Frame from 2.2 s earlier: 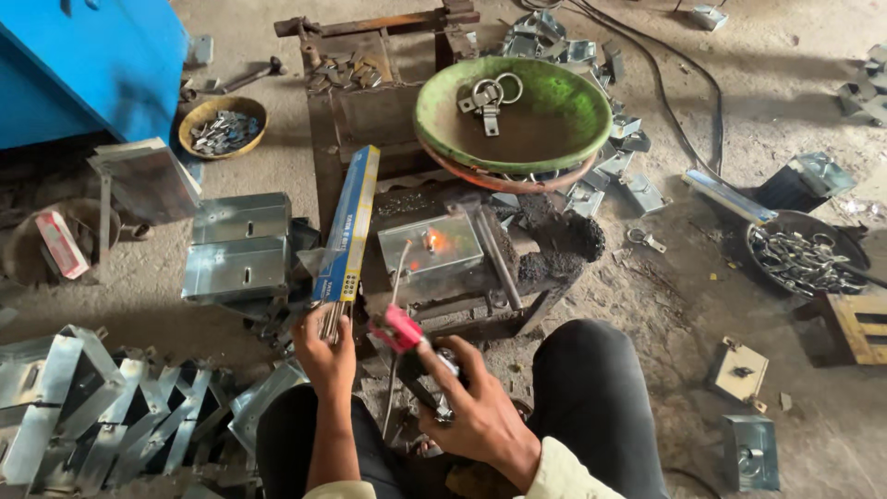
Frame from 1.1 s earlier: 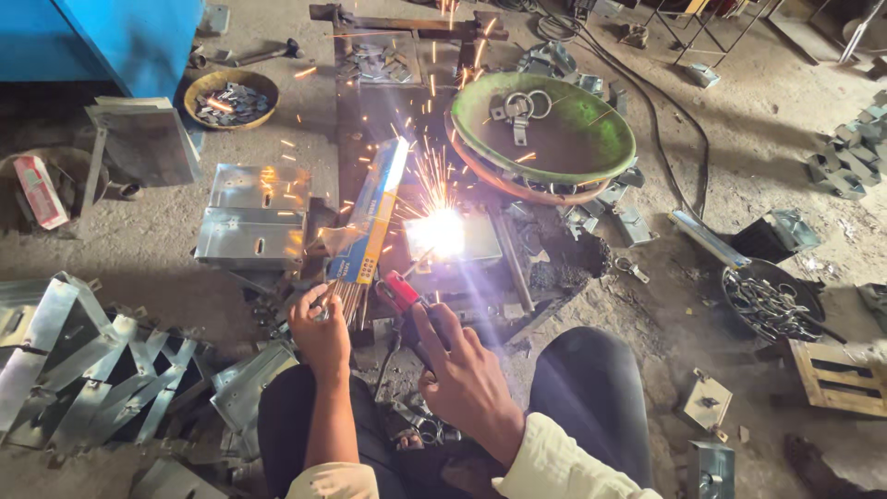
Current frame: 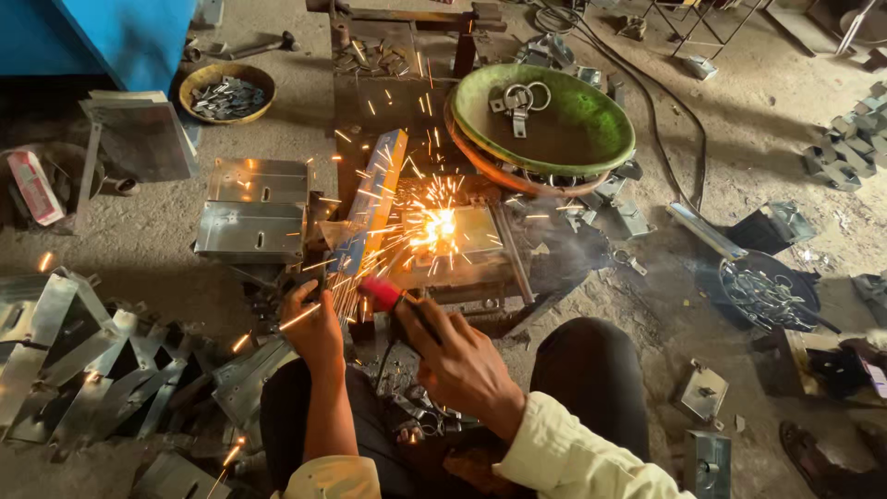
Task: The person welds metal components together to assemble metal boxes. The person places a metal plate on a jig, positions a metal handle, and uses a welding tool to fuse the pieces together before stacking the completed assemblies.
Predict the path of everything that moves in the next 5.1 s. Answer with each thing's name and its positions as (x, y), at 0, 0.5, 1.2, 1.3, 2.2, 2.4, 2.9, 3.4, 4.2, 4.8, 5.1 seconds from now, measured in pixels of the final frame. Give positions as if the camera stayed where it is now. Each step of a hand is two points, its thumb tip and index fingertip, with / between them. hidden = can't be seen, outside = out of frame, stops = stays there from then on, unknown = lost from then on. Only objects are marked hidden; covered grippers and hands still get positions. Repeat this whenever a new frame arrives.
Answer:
red and black welding electrode holder: (402, 309) (409, 321) (408, 318) (409, 318) (666, 423) (660, 418) (703, 396) stops
galvanized metal box: (452, 231) (452, 231) (452, 231) (452, 231) (452, 231) (454, 239) (522, 266) (721, 376) hidden hidden hidden
left hand: (326, 293)/(314, 284) (324, 293)/(313, 285) (321, 296)/(309, 287) (319, 297)/(308, 288) (426, 286)/(394, 215) (426, 281)/(396, 215) (492, 293)/(474, 304) (602, 384)/(593, 345) outside (266, 453)/(255, 444) (250, 415)/(236, 405)
right hand: (428, 368)/(403, 305) (439, 375)/(411, 316) (437, 375)/(414, 310) (436, 375)/(413, 309) (667, 411)/(649, 410) (673, 411)/(661, 414) (574, 368)/(582, 336) (728, 405)/(734, 396) unknown

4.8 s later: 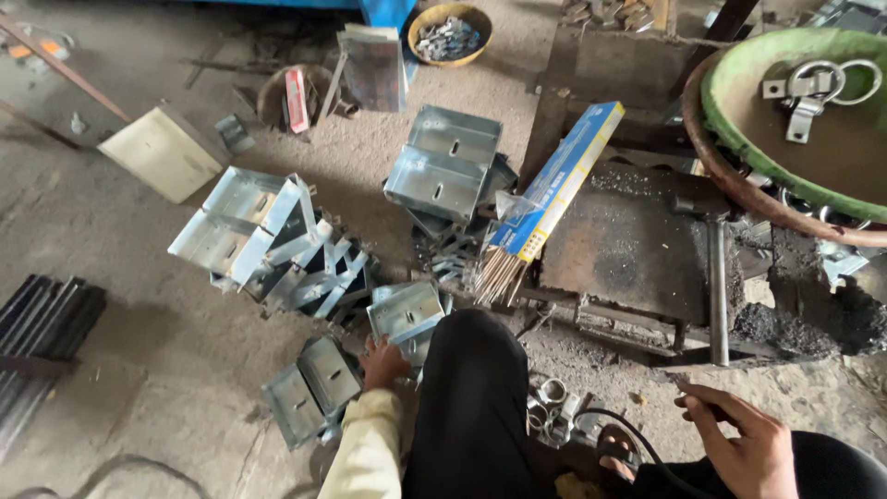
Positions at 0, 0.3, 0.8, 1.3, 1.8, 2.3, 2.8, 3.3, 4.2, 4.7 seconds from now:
galvanized metal box: (406, 312) (408, 321) (409, 307) (541, 210) (649, 260) (625, 252) (677, 330) (679, 330) (677, 322) (668, 314)
metal ring handle: (809, 97) (809, 97) (809, 97) (809, 97) (809, 97) (809, 97) (842, 95) (804, 131) (652, 302) (653, 321)
small flat metal latch tab: (679, 381) (684, 392) (697, 390) (700, 397) (717, 402) hidden hidden hidden hidden hidden
left hand: (402, 364)/(396, 353) (399, 330)/(390, 317) (377, 303)/(362, 300) (511, 221)/(501, 198) (649, 307)/(689, 294) (631, 330)/(638, 307) (718, 416)/(693, 398) (676, 331)/(672, 326) (669, 312)/(642, 305) (655, 356)/(651, 342)
right hand: (693, 406)/(689, 388) (700, 416)/(694, 395) (706, 408)/(702, 391) (701, 414)/(699, 395) (718, 417)/(713, 401) (856, 304)/(847, 283) (796, 142)/(811, 136) (826, 145)/(835, 156) (682, 322)/(688, 311) (692, 318)/(688, 299)

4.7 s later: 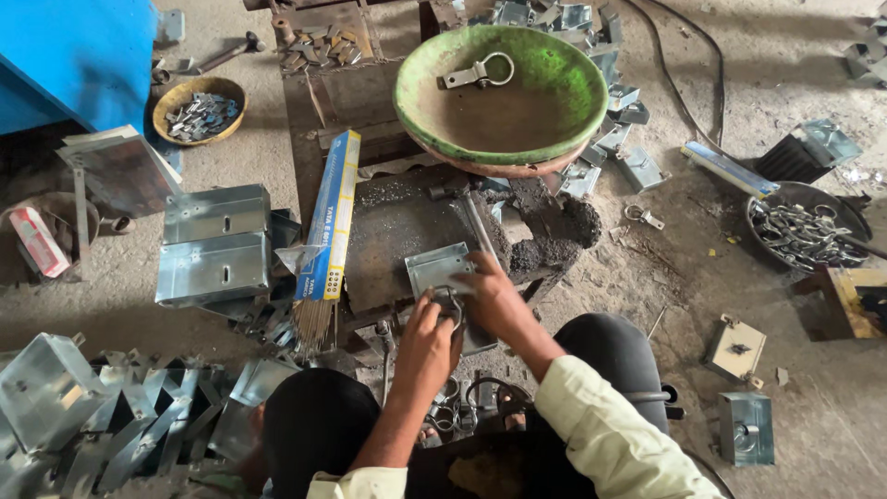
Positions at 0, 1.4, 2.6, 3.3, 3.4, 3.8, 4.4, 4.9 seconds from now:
red and black welding electrode holder: (674, 409) hidden (673, 287) (651, 269) stops
galvanized metal box: (449, 294) (400, 227) (388, 251) stops
left hand: (457, 332)/(450, 322) (385, 281)/(380, 295) (392, 235)/(385, 227) (394, 236)/(390, 228) (394, 235)/(390, 228) (392, 230)/(391, 226) (390, 232)/(388, 227) (384, 237)/(388, 231)
right hand: (463, 289)/(453, 276) (641, 305)/(645, 298) (617, 317)/(696, 280) (598, 308)/(671, 264) stops

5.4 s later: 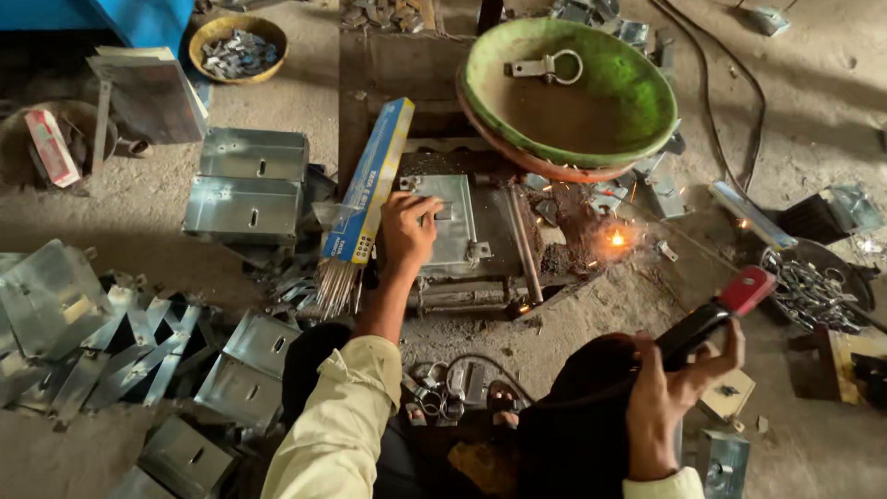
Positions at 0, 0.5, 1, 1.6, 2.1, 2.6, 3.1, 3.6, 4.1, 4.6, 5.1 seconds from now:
red and black welding electrode holder: (710, 319) (569, 325) (544, 312) (541, 309) (551, 310) (544, 307) (542, 306) (543, 307) (541, 305) (613, 306) (701, 448)
right hand: (641, 336)/(727, 322) (519, 365)/(587, 325) (500, 357)/(562, 314) (499, 351)/(561, 309) (508, 352)/(568, 312) (503, 352)/(561, 310) (502, 353)/(559, 309) (502, 352)/(561, 310) (498, 353)/(556, 309) (571, 346)/(624, 318) (714, 438)/(689, 433)

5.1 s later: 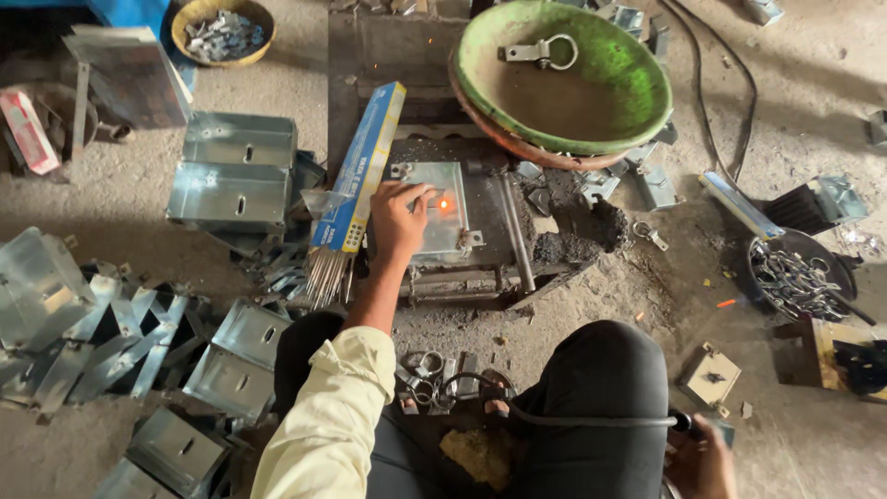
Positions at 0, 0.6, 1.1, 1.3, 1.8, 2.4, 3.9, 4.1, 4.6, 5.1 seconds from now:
red and black welding electrode holder: (689, 427) (698, 447) stops
galvanized metal box: (431, 211) (443, 205) (440, 181) (454, 196) (517, 281) (469, 274) (496, 289) (500, 288) (502, 285) (488, 272)
metal ring handle: hidden hidden hidden (466, 184) (525, 268) (469, 298) (495, 273) (500, 271) (501, 269) (477, 290)
small flat metal latch tab: (435, 200) (443, 195) (434, 163) hidden hidden hidden hidden hidden hidden hidden
left hand: (430, 195)/(430, 187) (481, 250)/(403, 232) (480, 220)/(403, 223) (438, 218)/(433, 240) (438, 307)/(510, 306) (427, 317)/(474, 300) (434, 323)/(491, 316) (440, 322)/(496, 318) (439, 319)/(495, 313) (433, 316)/(487, 298)
right hand: (701, 418)/(678, 414) (616, 325)/(613, 316) (518, 309)/(518, 300) (529, 314)/(535, 294) (545, 253)/(608, 196) (465, 349)/(465, 331) (513, 264)/(517, 247) (517, 252)/(522, 240) (517, 249)/(521, 240) (492, 347)/(499, 330)

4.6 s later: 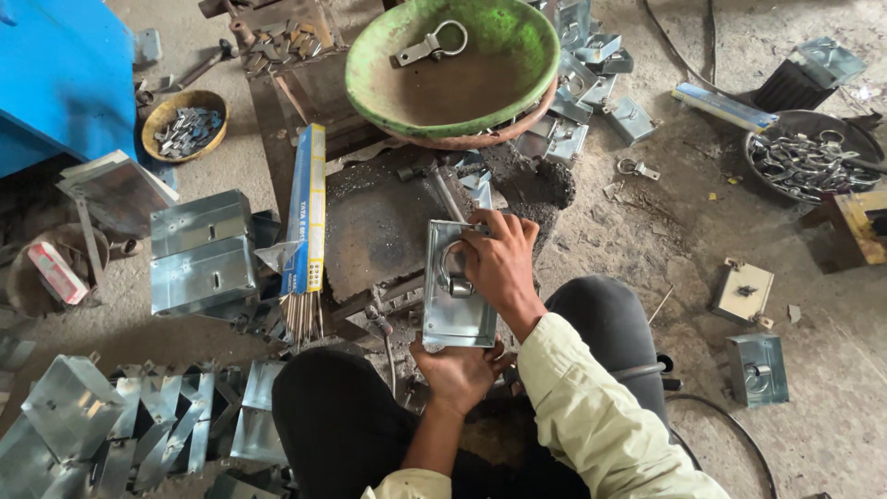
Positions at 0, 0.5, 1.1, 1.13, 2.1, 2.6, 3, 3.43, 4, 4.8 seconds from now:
red and black welding electrode holder: (669, 380) (669, 380) (669, 380) (669, 380) (510, 260) (492, 249) (505, 255) (500, 254) (506, 248) (545, 238)
galvanized metal box: (460, 284) (446, 276) (421, 240) (425, 239) (395, 228) stops
metal ring handle: (457, 269) (444, 295) hidden hidden hidden hidden hidden hidden hidden hidden
left hand: (417, 333)/(475, 310) (404, 332)/(461, 299) (398, 288)/(376, 258) (401, 284)/(368, 250) (346, 275)/(319, 245) (280, 272)/(261, 260) stops
right hand: (458, 247)/(459, 238) (453, 347)/(453, 330) (720, 359)/(706, 376) (713, 363)/(697, 380) (497, 302)/(531, 248) (472, 294)/(507, 238) (486, 299)/(522, 246) (482, 299)/(517, 243) (495, 290)/(519, 236) (522, 265)/(560, 226)

